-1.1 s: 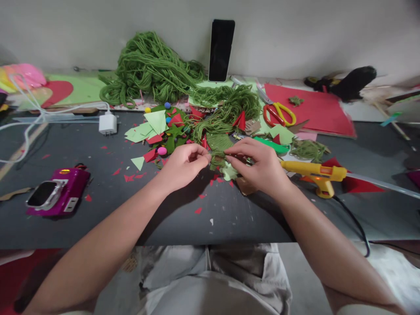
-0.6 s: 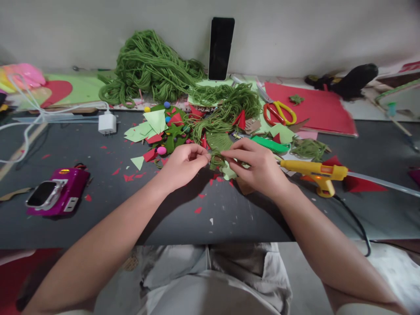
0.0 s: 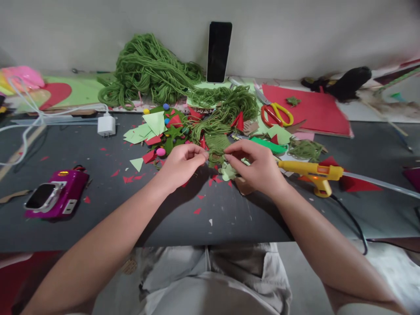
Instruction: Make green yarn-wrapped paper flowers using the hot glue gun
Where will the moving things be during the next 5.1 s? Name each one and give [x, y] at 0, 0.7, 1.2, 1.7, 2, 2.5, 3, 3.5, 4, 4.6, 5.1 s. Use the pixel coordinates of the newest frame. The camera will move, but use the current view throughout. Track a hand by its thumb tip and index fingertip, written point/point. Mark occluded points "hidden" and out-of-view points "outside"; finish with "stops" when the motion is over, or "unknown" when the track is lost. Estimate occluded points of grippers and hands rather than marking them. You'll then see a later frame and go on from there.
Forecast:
small green yarn bundle: [216, 158] [216, 154] [217, 151] [218, 161] [219, 168] [215, 165] [212, 168] stops
left hand: [210, 155]/[206, 160] [211, 151]/[206, 156] [213, 149]/[208, 155] [213, 158]/[203, 171] [218, 169]/[205, 181] [212, 166]/[204, 179] [206, 169]/[201, 180] stops
right hand: [228, 156]/[224, 155] [228, 157]/[221, 153] [224, 157]/[222, 148] [226, 160]/[222, 158] [226, 166]/[220, 165] [229, 164]/[219, 161] [223, 166]/[217, 168] [227, 170]/[214, 169] [223, 169]/[215, 169] [225, 167]/[215, 169] [225, 165]/[221, 167]

